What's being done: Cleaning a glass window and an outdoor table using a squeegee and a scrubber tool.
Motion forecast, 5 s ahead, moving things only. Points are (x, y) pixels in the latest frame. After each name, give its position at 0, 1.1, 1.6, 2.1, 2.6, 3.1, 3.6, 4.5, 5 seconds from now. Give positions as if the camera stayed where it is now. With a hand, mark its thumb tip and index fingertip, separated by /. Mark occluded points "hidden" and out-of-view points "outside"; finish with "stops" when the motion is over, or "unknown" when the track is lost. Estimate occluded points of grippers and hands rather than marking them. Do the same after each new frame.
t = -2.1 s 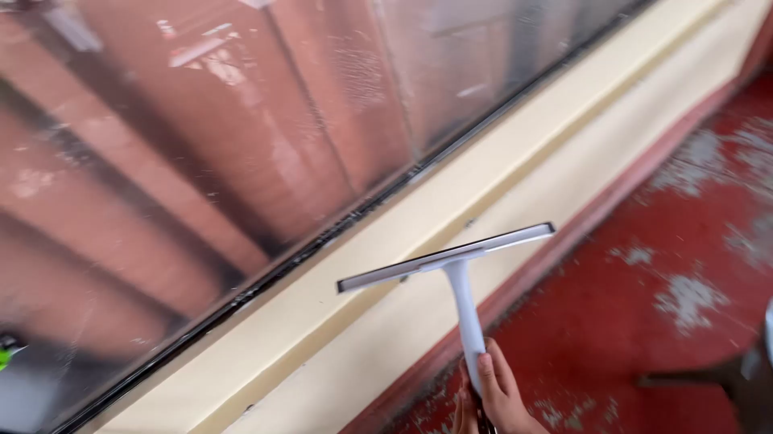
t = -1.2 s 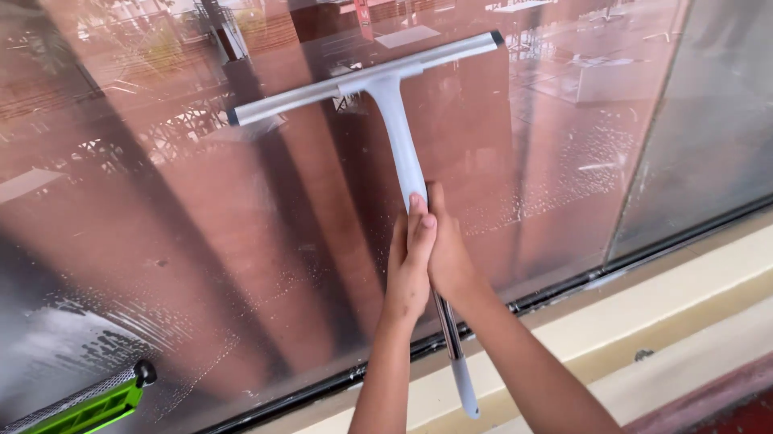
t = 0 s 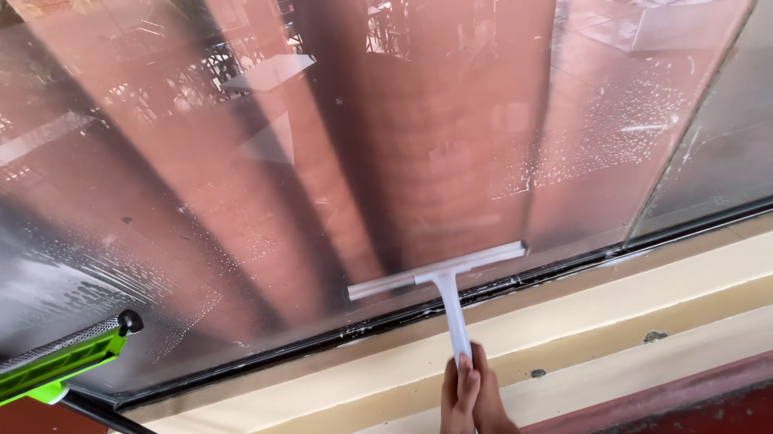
white squeegee: (447, 289) (486, 300) (589, 27) (576, 125) (561, 289) outside (437, 244) (290, 172) (486, 52)
left hand: (469, 365)/(473, 356) (506, 362)/(503, 353) (624, 158)/(620, 148) (589, 216)/(590, 203) unknown
right hand: (462, 359)/(462, 348) (504, 361)/(507, 356) (596, 151)/(594, 132) (577, 206)/(582, 193) (583, 344)/(577, 339) (498, 122)/(499, 110) (456, 308)/(461, 291) (335, 264)/(342, 228) (437, 164)/(440, 164)

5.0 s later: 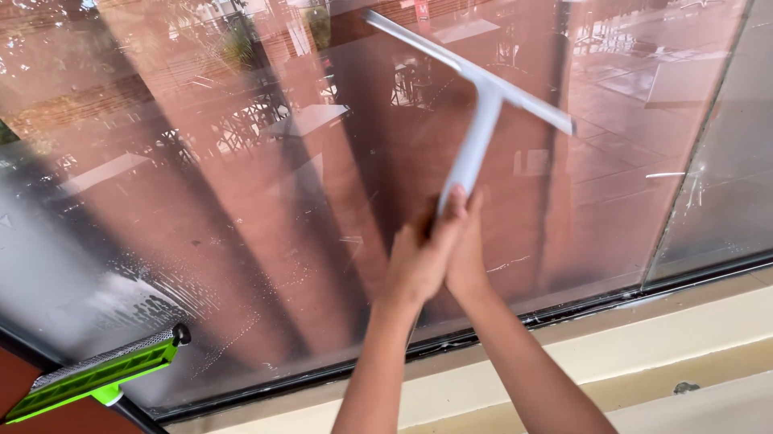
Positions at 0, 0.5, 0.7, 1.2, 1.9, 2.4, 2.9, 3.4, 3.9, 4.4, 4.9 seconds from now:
white squeegee: (487, 111) (396, 219) (391, 173) (388, 263) (320, 251) (386, 379) (400, 330) (428, 338) (470, 358) (501, 272) (517, 345)
left hand: (455, 201)/(453, 208) (406, 296)/(426, 283) (398, 273)/(414, 266) (403, 346)/(419, 331) (325, 344)/(348, 343) outside (391, 403)/(423, 391) (430, 402)/(443, 385) (477, 412)/(488, 407) (517, 337)/(529, 334) (532, 408)/(535, 397)
right hand: (448, 200)/(451, 201) (412, 289)/(427, 279) (397, 268)/(416, 255) (417, 328)/(419, 323) (334, 339)/(346, 325) outside (406, 388)/(416, 380) (432, 393)/(439, 379) (478, 407)/(484, 408) (516, 332)/(522, 328) (538, 397)/(544, 402)

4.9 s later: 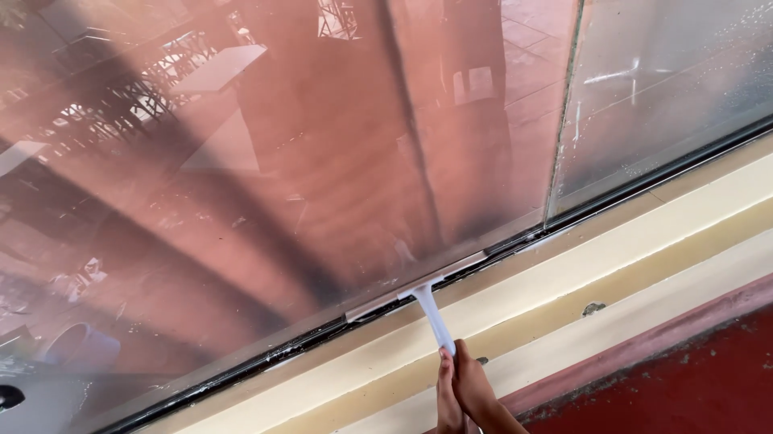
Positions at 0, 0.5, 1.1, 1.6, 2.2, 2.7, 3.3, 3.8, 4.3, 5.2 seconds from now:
white squeegee: (426, 301) (432, 307) (346, 350) (250, 402) (162, 424) outside outside outside outside outside
green scrubber with black handle: (7, 398) (7, 398) (7, 398) (7, 398) (20, 406) outside outside outside outside outside
left hand: (441, 362)/(449, 346) (447, 367)/(452, 351) (320, 424)/(340, 396) outside outside outside outside outside outside outside
right hand: (442, 353)/(451, 355) (453, 354)/(457, 360) (341, 405)/(344, 401) outside outside outside outside outside outside outside

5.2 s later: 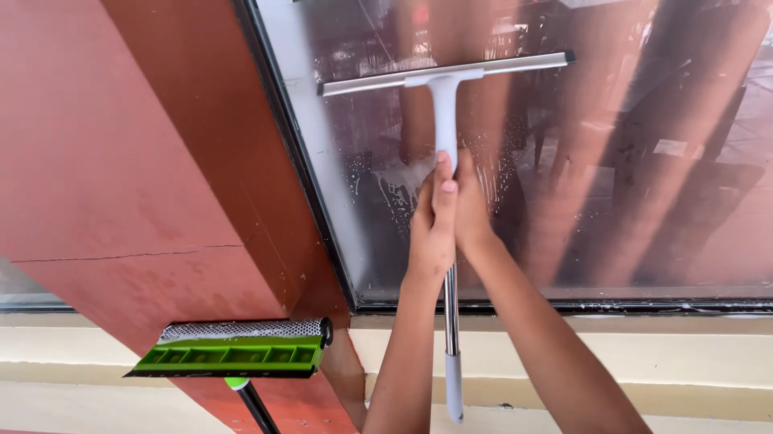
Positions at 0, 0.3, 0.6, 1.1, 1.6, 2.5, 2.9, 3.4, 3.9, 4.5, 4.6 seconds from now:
white squeegee: (444, 101) (422, 198) (433, 252) (440, 263) (462, 280) (465, 329) (462, 223) (398, 177) (405, 285) (391, 162) (396, 151)
left hand: (449, 186)/(447, 171) (418, 258)/(437, 253) (422, 314)/(425, 298) (436, 319)/(446, 309) (450, 341)/(449, 324) (472, 373)/(471, 370) (465, 294)/(451, 275) (396, 247)/(414, 243) (425, 334)/(422, 318) (458, 207)/(516, 195) (454, 208)/(515, 195)
right hand: (438, 169)/(447, 168) (422, 251)/(429, 251) (425, 298)/(422, 299) (438, 306)/(439, 309) (452, 329)/(449, 333) (465, 367)/(462, 377) (453, 282)/(447, 279) (399, 240)/(407, 233) (426, 324)/(429, 312) (414, 179)/(429, 177) (422, 168)/(438, 166)

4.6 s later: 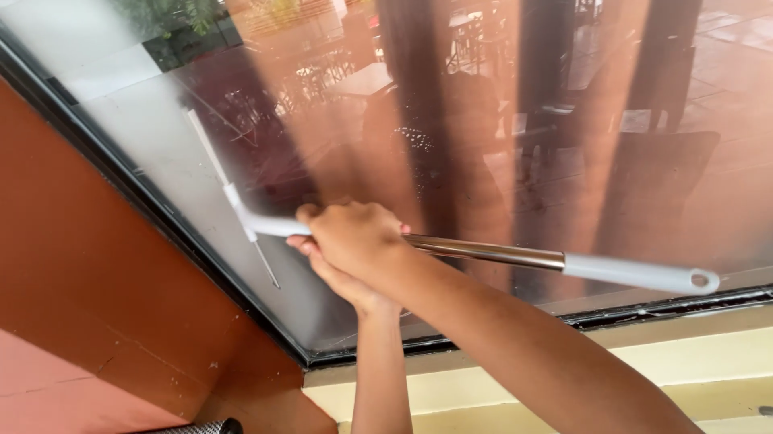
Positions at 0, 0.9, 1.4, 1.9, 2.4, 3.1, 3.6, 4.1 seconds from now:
white squeegee: (263, 225) (351, 174) (466, 193) (493, 315) (359, 216) (412, 335) (593, 313) (470, 334)
left hand: (352, 271)/(417, 245) (408, 221)/(433, 188) (512, 265)/(507, 237) (503, 383)/(496, 370) (365, 307)/(370, 286) (431, 393)/(443, 370) (590, 405)/(560, 361) (452, 400)/(434, 371)
right hand: (296, 240)/(321, 230) (400, 209)/(419, 199) (498, 252)/(502, 246) (496, 362)/(485, 362) (363, 283)/(367, 281) (432, 384)/(440, 371) (576, 368)/(552, 365) (463, 377)/(437, 376)

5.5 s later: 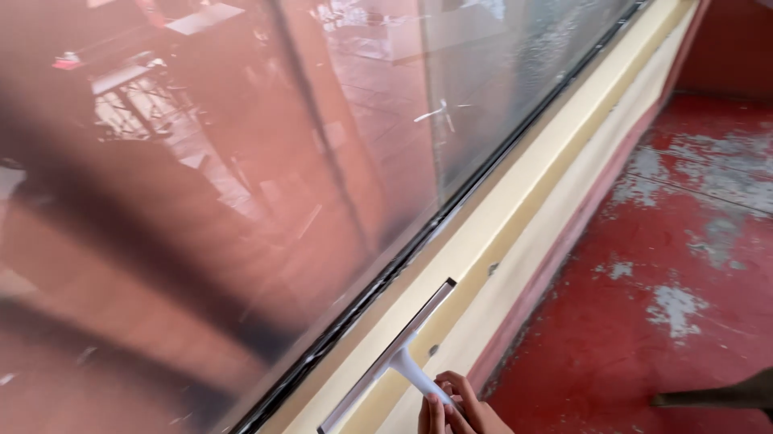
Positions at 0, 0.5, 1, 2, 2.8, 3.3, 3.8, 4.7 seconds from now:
white squeegee: (408, 366) (424, 291) (438, 222) (538, 96) (477, 138) (514, 117) (536, 92) (550, 56)

